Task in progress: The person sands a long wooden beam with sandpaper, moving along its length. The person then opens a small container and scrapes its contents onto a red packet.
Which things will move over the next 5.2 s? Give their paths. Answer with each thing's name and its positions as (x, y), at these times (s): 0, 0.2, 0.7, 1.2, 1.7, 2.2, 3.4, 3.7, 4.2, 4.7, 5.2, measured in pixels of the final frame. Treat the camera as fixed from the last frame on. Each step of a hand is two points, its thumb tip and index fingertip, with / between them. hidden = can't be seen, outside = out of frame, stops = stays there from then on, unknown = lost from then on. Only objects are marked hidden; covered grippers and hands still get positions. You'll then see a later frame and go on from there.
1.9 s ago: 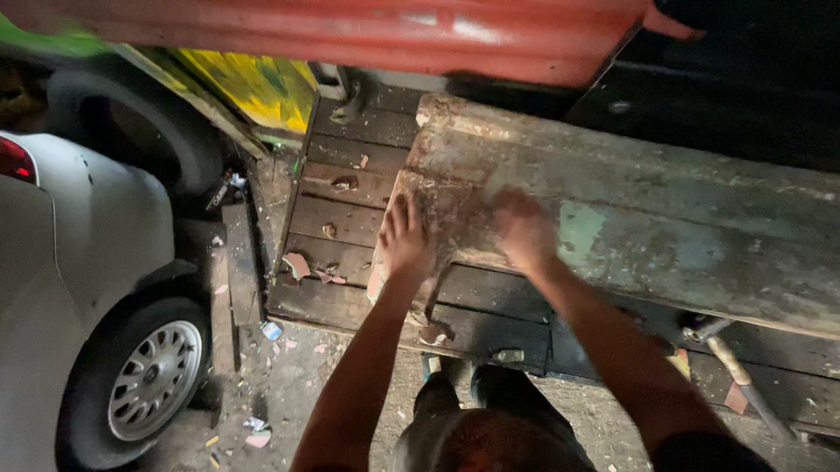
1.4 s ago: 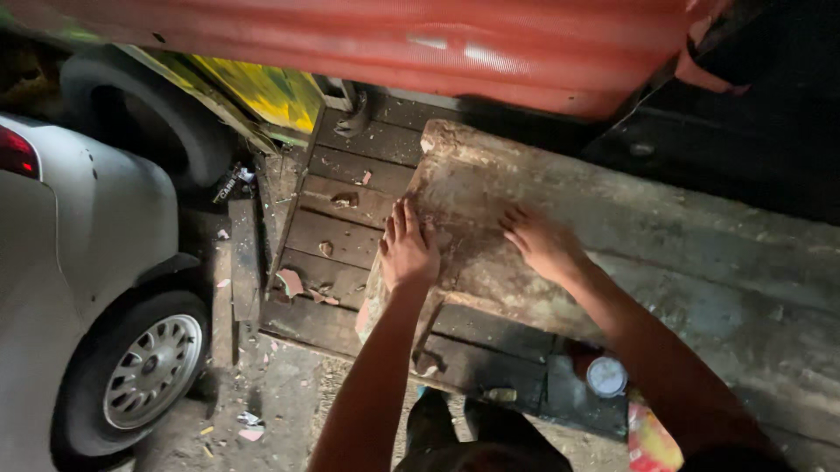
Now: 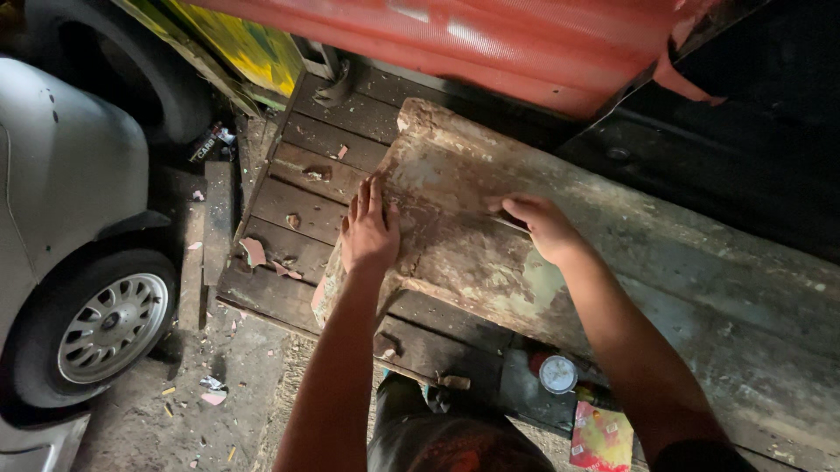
folded piece of sandpaper: (507, 212) (507, 211) (482, 189) (442, 218) (451, 220) (462, 231) (460, 227) (463, 188) (475, 219) (481, 262) (493, 280)
left hand: (393, 206)/(371, 175) (395, 204)/(373, 175) (394, 207)/(371, 177) (407, 213)/(387, 177) (438, 266)/(470, 238) (441, 267)/(460, 241) (458, 263)/(460, 235) (471, 219)/(468, 189) (468, 244)/(463, 236) (475, 296)/(483, 266) (486, 308)/(495, 278)
right hand: (510, 204)/(493, 204) (516, 198)/(497, 202) (474, 201)/(477, 194) (452, 246)/(440, 224) (535, 231)/(526, 224) (547, 230)/(543, 230) (567, 244)/(556, 256) (531, 238)/(554, 221) (535, 239)/(554, 222) (552, 232)/(570, 217) (569, 268)/(588, 252)

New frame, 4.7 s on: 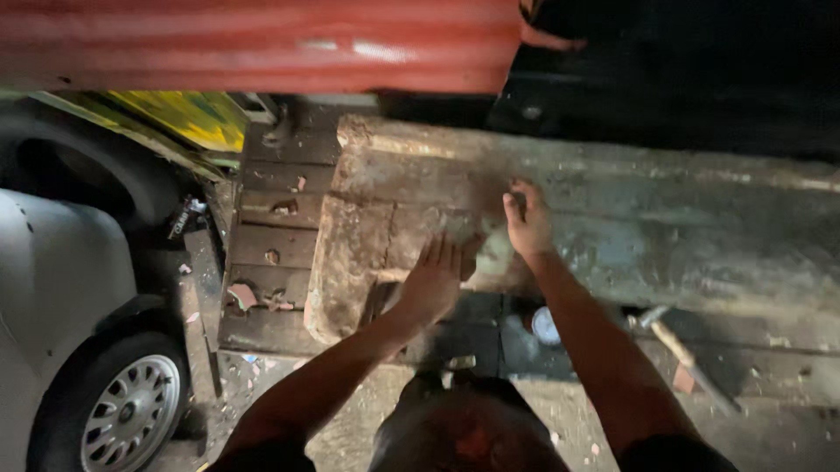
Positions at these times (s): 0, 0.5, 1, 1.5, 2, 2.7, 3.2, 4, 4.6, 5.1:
folded piece of sandpaper: (453, 237) (466, 250) (478, 226) (490, 232) (486, 211) (496, 245) (499, 259) (523, 238) (528, 233) (539, 218)
left hand: (456, 269)/(455, 241) (467, 276)/(467, 248) (475, 265)/(478, 237) (490, 263)/(495, 235) (502, 240)/(498, 213) (495, 279)/(506, 244) (506, 287)/(503, 257) (531, 279)/(537, 247) (529, 273)/(534, 244) (550, 261)/(552, 231)
right hand: (503, 191)/(515, 173) (529, 218)/(541, 200) (531, 222)/(542, 204) (535, 223)/(544, 201) (539, 218)/(544, 199) (574, 241)/(578, 218) (568, 242)/(571, 218) (604, 235)/(606, 218) (626, 245)/(620, 242) (606, 253)/(613, 232)

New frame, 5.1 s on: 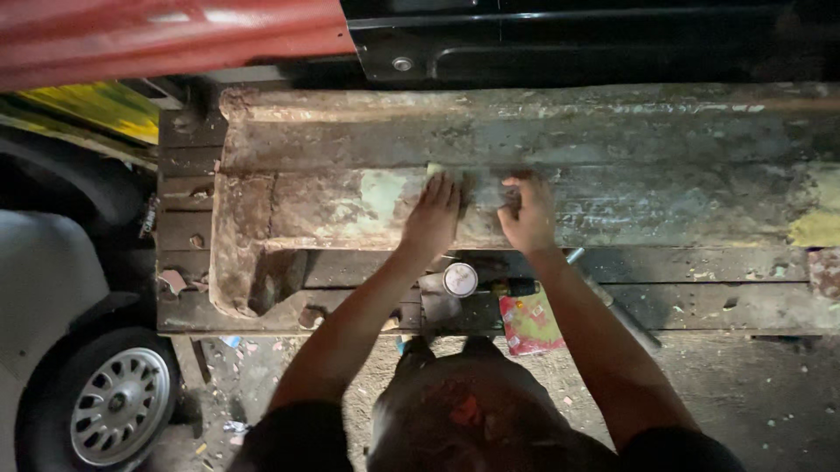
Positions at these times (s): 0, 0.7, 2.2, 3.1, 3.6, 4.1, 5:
folded piece of sandpaper: (440, 176) (430, 201) (438, 178) (434, 185) (437, 183) (431, 191) (437, 214)
left hand: (455, 218)/(455, 187) (436, 243)/(440, 211) (452, 216)/(452, 190) (444, 225)/(447, 195) (445, 227)/(448, 195) (440, 230)/(440, 200) (438, 255)/(447, 222)

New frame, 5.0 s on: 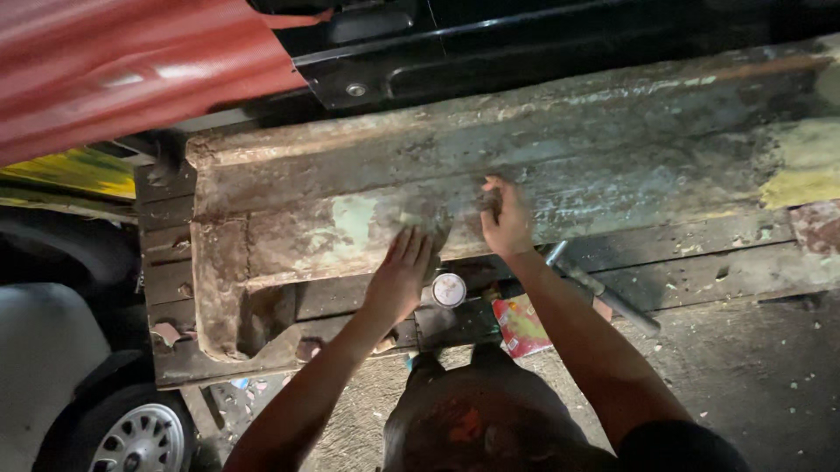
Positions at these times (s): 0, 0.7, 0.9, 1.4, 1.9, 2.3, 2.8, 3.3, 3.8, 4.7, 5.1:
folded piece of sandpaper: (415, 228) (421, 195) (435, 217) (424, 202) (425, 220) (433, 230) (491, 186) (536, 191) (507, 214) (487, 166) (491, 194)
left hand: (422, 268)/(426, 234) (417, 238)/(422, 216) (428, 236)/(443, 225) (384, 230)/(395, 205) (361, 218)/(348, 191) (371, 214)/(362, 193) (380, 219)/(372, 192) (377, 216)/(370, 193) (373, 220)/(364, 189) (411, 223)/(390, 190) (402, 226)/(387, 193)
right hand: (488, 204)/(489, 177) (479, 220)/(477, 190) (454, 238)/(454, 203) (431, 232)/(427, 210) (434, 241)/(422, 217) (432, 258)/(420, 232) (477, 232)/(475, 207) (518, 233)/(521, 217) (497, 230)/(494, 206) (477, 190)/(477, 165) (491, 226)/(492, 197)

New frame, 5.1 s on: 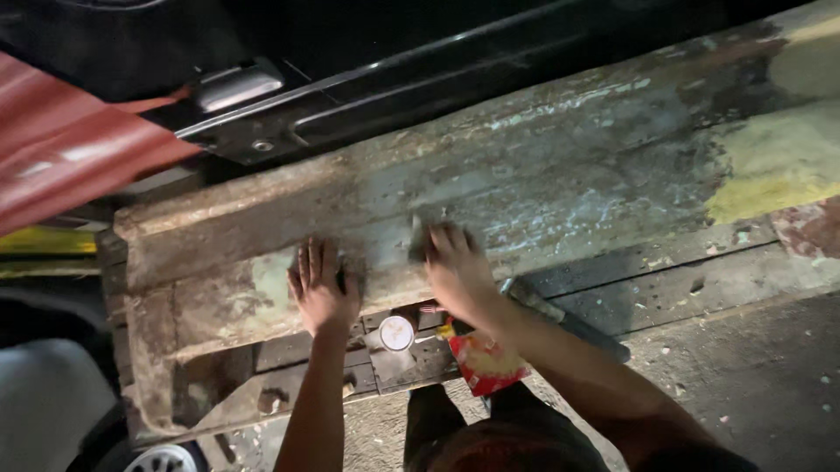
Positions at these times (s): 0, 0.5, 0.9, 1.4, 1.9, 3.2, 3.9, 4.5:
folded piece of sandpaper: (425, 232) (431, 263) (439, 261) (431, 238) (426, 249) (415, 220) (425, 240) (430, 264)
right hand: (430, 266)/(426, 236) (444, 292)/(438, 263) (450, 286)/(441, 260) (440, 264)/(437, 238) (438, 278)/(432, 247) (420, 249)/(414, 216) (434, 275)/(423, 244) (446, 283)/(428, 256)

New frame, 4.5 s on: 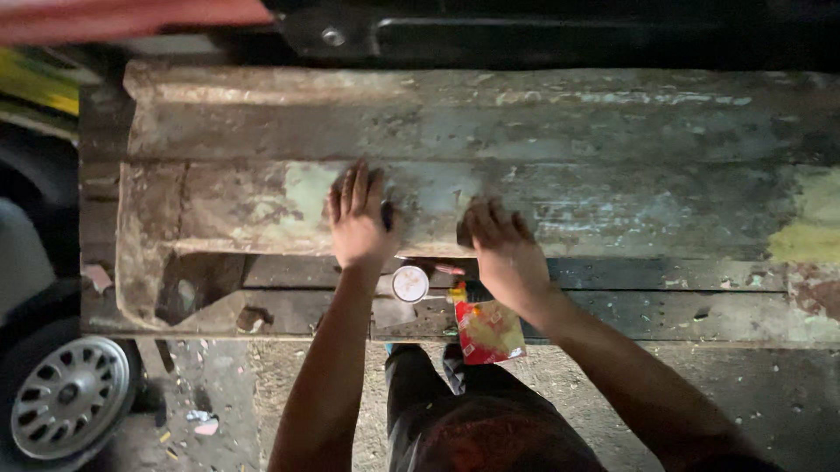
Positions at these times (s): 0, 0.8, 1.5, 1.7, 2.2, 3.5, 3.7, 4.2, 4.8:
folded piece of sandpaper: (472, 220) (469, 177) (439, 223) (444, 186) (449, 208) (480, 181) (438, 211) (440, 220) (502, 222)
left hand: (393, 208)/(378, 170) (414, 208)/(407, 165) (378, 198)/(362, 154) (377, 197)/(363, 152) (377, 196)/(363, 153) (373, 199)/(360, 155) (374, 197)/(360, 154) (371, 198)/(357, 157) (367, 196)/(353, 153)
right hand: (484, 245)/(473, 212) (465, 198)/(468, 165) (438, 255)/(437, 221) (439, 210)/(443, 182) (449, 218)/(455, 204) (479, 207)/(480, 189) (439, 230)/(442, 205) (460, 249)/(446, 222) (500, 245)/(496, 211)

